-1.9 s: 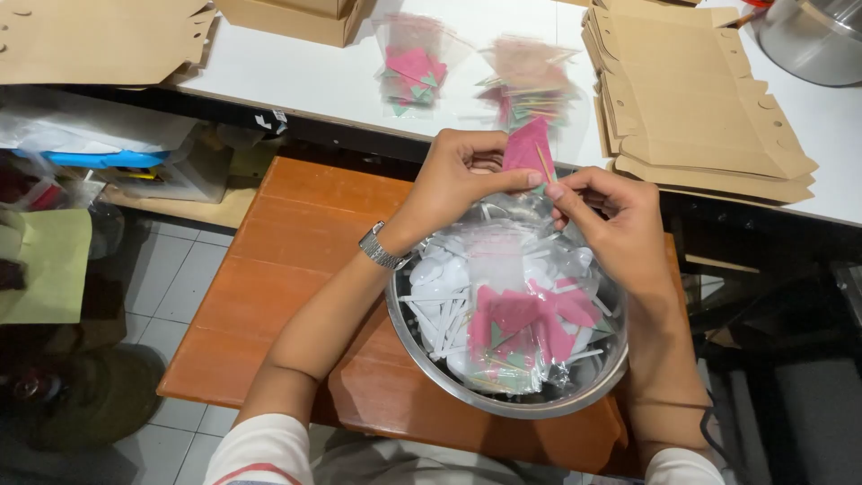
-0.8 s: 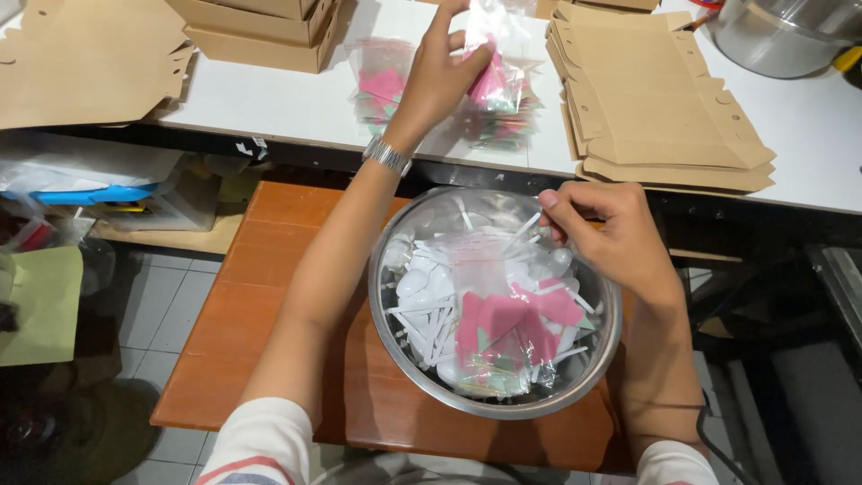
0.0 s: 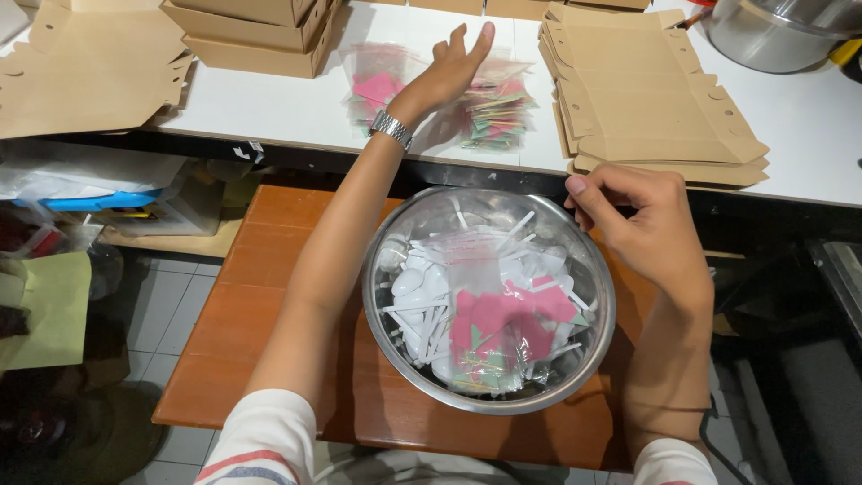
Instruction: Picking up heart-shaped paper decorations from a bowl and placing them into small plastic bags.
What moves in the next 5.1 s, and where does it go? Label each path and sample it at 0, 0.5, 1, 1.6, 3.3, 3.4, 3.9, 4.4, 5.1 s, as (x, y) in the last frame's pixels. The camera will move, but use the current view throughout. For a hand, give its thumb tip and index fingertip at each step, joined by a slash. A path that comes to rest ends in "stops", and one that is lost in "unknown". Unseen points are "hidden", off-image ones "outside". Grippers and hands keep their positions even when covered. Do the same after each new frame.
clear bag with pink paper heart: hidden hidden hidden hidden (482, 306) (482, 306) (487, 312) (486, 306) (512, 197)
left hand: (489, 28)/(462, 25) (481, 60)/(464, 88) (493, 49)/(461, 85) (532, 50)/(490, 101) unknown
right hand: (571, 182)/(579, 218) (560, 182)/(572, 216) (566, 181)/(573, 211) (582, 171)/(586, 206) (574, 180)/(578, 203) (563, 189)/(566, 208) (560, 194)/(566, 211) (526, 210)/(541, 225) (532, 215)/(529, 206)

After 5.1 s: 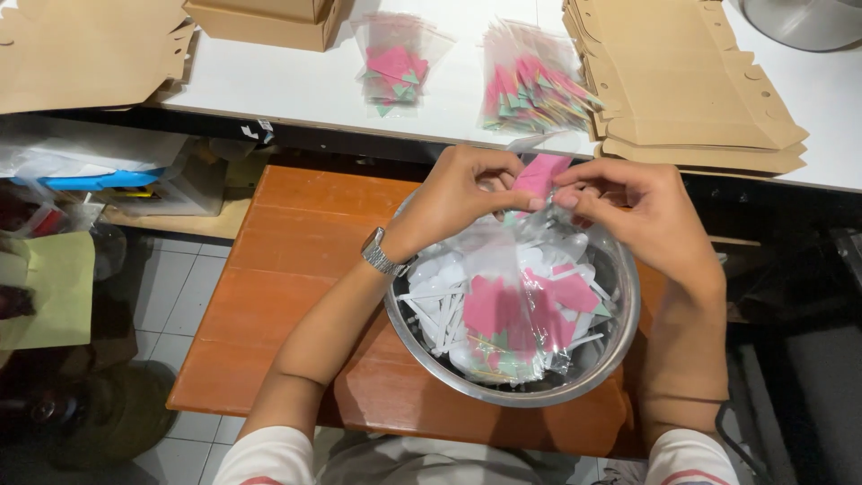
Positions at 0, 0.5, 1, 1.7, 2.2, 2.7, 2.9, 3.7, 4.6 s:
clear bag with pink paper heart: (539, 179) (565, 153) (536, 197) (483, 186) (520, 157) (516, 160) (514, 153) (506, 144) (520, 142)
left hand: (547, 206)/(506, 203) (537, 168)/(523, 124) (539, 172)/(565, 161) (451, 91)/(481, 78) (508, 147)/(481, 80) (504, 138)/(497, 105) (506, 134)/(494, 102) (503, 130)/(528, 117) (526, 126)/(527, 95)
right hand: (561, 200)/(558, 190) (567, 169)/(578, 159) (564, 172)/(572, 123) (516, 230)/(534, 244) (550, 183)/(564, 204) (551, 199)/(551, 217) (545, 192)/(537, 190) (531, 186)/(557, 148) (567, 170)/(578, 126)

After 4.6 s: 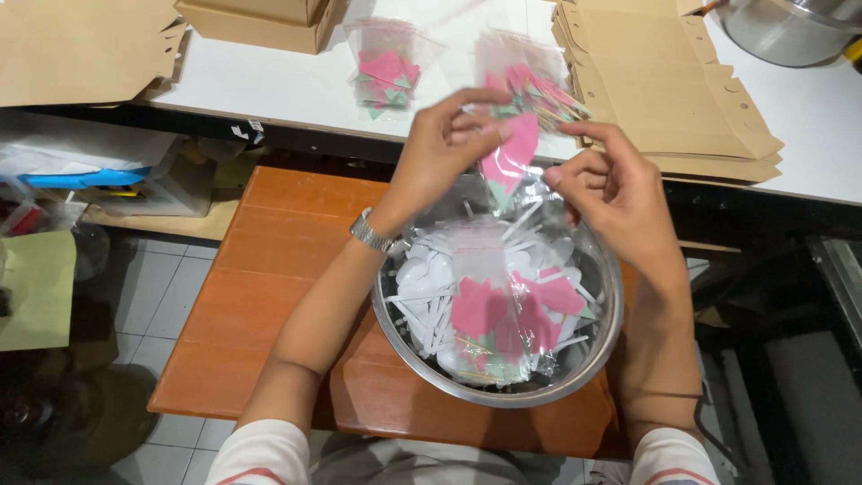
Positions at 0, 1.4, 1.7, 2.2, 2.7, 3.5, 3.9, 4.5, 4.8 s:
clear bag with pink paper heart: (510, 148) (529, 89) (529, 89) (529, 89) (529, 89) hidden hidden hidden hidden
clear bag with pink paper heart: (482, 299) (519, 240) (500, 184) (503, 155) (508, 158) (523, 136) (530, 153) (506, 207) (482, 189)
left hand: (516, 132)/(517, 102) (500, 192)/(496, 173) (465, 127)/(443, 78) (501, 167)/(509, 163) (509, 171)/(509, 174) (514, 183)/(526, 147) (513, 181)/(519, 171) (517, 175)/(530, 149) (472, 112)/(481, 98)
right hand: (555, 176)/(566, 134) (534, 238)/(544, 158) (517, 221)/(523, 221) (521, 217)/(520, 203) (536, 202)/(538, 203) (524, 179)/(542, 178) (546, 168)/(571, 121) (523, 198)/(556, 156) (505, 234)/(521, 187)

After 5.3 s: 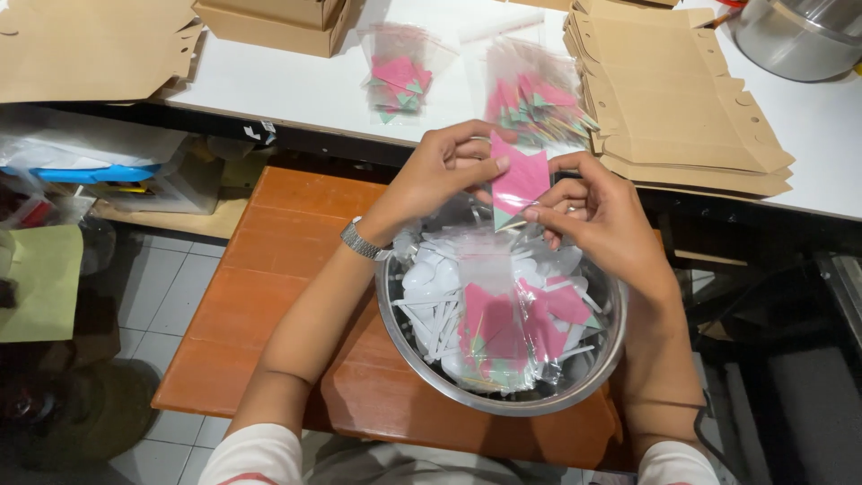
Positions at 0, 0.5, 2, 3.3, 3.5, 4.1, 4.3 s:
clear bag with pink paper heart: (519, 168) (551, 70) (544, 90) (544, 90) (544, 90) hidden hidden
clear bag with pink paper heart: (490, 307) (490, 307) (527, 196) (528, 166) (554, 143) (523, 155) (501, 181)
left hand: (506, 156)/(516, 133) (544, 66)/outside (525, 170)/(548, 150) (532, 189)/(527, 171) (530, 173)/(501, 149) (526, 174)/(521, 157) (498, 127)/(499, 121)
right hand: (527, 216)/(543, 182) (608, 183)/(619, 151) (534, 232)/(527, 213) (554, 186)/(558, 190) (570, 163)/(573, 171) (529, 209)/(528, 192) (524, 226)/(522, 221)

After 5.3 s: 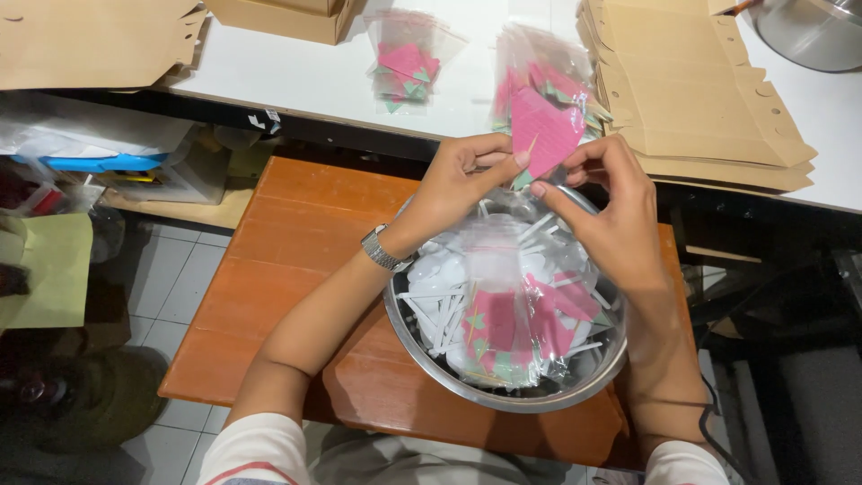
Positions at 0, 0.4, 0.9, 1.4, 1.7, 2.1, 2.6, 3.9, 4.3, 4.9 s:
clear bag with pink paper heart: (543, 131) (506, 176) (506, 172) (564, 61) (567, 71) (560, 84) (560, 84) (560, 84) hidden hidden
clear bag with pink paper heart: hidden hidden hidden (499, 305) (499, 305) (499, 305) (509, 296) (517, 208) (542, 173) (544, 171)
left hand: (518, 161)/(520, 169) (504, 122)/(513, 108) (489, 112)/(509, 97) (560, 15)/outside (577, 49)/(560, 8) (505, 244)/(488, 220) (518, 239)/(511, 222) (498, 115)/(530, 108) (531, 164)/(542, 138) (532, 195)/(541, 159)
right hand: (535, 188)/(560, 167) (527, 222)/(530, 215) (525, 212)/(532, 221) (595, 182)/(584, 195) (641, 170)/(627, 187) (669, 161)/(653, 177) (622, 173)/(616, 189) (534, 246)/(542, 248) (551, 197)/(548, 208) (554, 194)/(548, 203)

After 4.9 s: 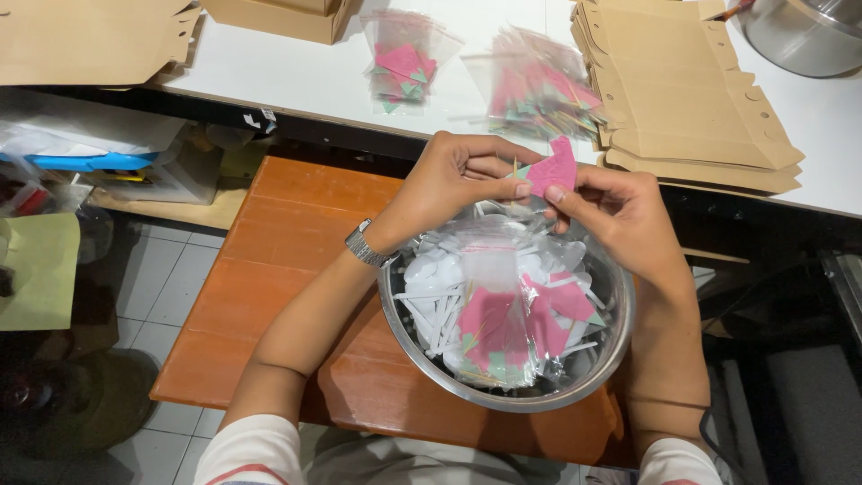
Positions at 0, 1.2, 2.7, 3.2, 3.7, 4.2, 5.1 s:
clear bag with pink paper heart: (541, 168) (509, 196) (579, 126) (569, 75) (559, 80) stops
clear bag with pink paper heart: (492, 307) (492, 307) (492, 307) (492, 307) (487, 290) (495, 291) (563, 179)
left hand: (529, 193)/(537, 158) (507, 130)/(502, 110) (559, 92)/(528, 43) (559, 39)/(546, 11) (475, 259)/(464, 232) (513, 224)/(510, 209) (547, 143)/(536, 102)
right hand: (549, 193)/(544, 202) (531, 205)/(529, 190) (597, 154)/(623, 114) (686, 122)/(684, 108) (659, 132)/(650, 137) (628, 143)/(620, 156) (548, 219)/(549, 190)

